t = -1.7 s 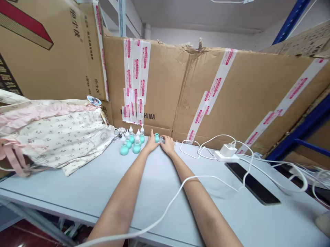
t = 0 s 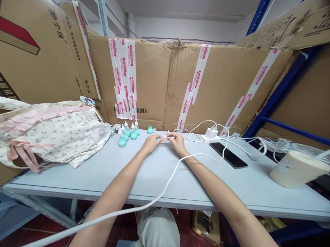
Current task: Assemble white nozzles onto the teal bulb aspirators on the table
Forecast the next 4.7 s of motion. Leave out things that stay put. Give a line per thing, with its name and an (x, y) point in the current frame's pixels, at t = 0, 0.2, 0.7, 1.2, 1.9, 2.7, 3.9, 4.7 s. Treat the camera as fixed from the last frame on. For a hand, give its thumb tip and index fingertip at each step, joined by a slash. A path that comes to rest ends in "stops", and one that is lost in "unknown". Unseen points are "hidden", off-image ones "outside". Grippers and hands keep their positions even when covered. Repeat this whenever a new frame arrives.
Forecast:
left hand: (164, 138)/(163, 142) (166, 138)/(164, 143) (165, 140)/(163, 137) (167, 138)/(166, 137) (155, 131)/(150, 129) (156, 131)/(154, 131) (157, 130)/(156, 133) (155, 133)/(158, 137)
right hand: (166, 136)/(165, 135) (168, 135)/(167, 135) (168, 136)/(165, 136) (166, 137)/(163, 139) (169, 135)/(169, 132) (169, 134)/(170, 133) (164, 135)/(165, 135) (161, 134)/(159, 135)

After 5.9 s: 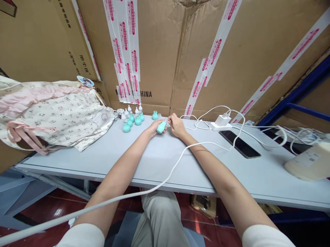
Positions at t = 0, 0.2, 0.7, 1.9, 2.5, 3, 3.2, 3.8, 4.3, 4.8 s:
teal bulb aspirator: (161, 127) (162, 126) (155, 124) (148, 118) (148, 119) (154, 120) (156, 120) (153, 117) (149, 117) (152, 118)
left hand: (164, 119)/(167, 122) (165, 117)/(166, 121) (160, 114)/(158, 118) (148, 109)/(149, 113) (149, 109)/(150, 114) (160, 119)/(157, 117) (161, 121)/(159, 116) (157, 117)/(156, 117) (152, 114)/(152, 116) (154, 115)/(154, 116)
right hand: (169, 121)/(167, 122) (170, 117)/(170, 119) (184, 106)/(181, 108) (166, 120)/(166, 119) (164, 120)/(164, 121) (164, 110)/(161, 113) (158, 117)/(157, 115) (173, 110)/(172, 110) (171, 123)/(169, 117) (168, 122)/(165, 121)

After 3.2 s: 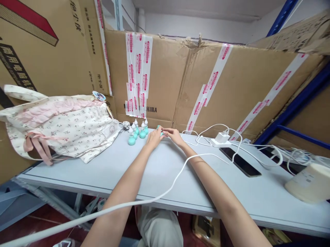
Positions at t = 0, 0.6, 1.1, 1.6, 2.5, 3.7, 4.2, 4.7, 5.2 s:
teal bulb aspirator: (161, 134) (158, 132) (154, 131) (156, 132) (156, 132) (155, 135) stops
left hand: (166, 136)/(164, 131) (161, 132)/(160, 131) (157, 129)/(157, 130) (159, 130)/(158, 130) stops
right hand: (163, 132)/(161, 130) (177, 126)/(176, 126) (174, 137)/(172, 131) (171, 136)/(168, 135) (180, 133)/(179, 131) (180, 139)/(181, 138) (172, 136)/(170, 136) (168, 134)/(168, 134) (171, 134)/(170, 134)

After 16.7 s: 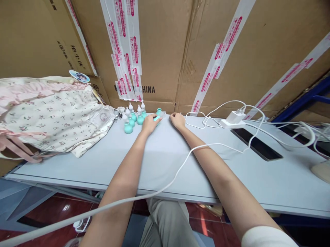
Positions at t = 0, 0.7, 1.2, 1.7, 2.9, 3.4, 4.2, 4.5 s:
right hand: (171, 116)/(170, 117) (171, 109)/(169, 110) (160, 112)/(160, 111) (159, 107)/(160, 107) (165, 119)/(166, 116) stops

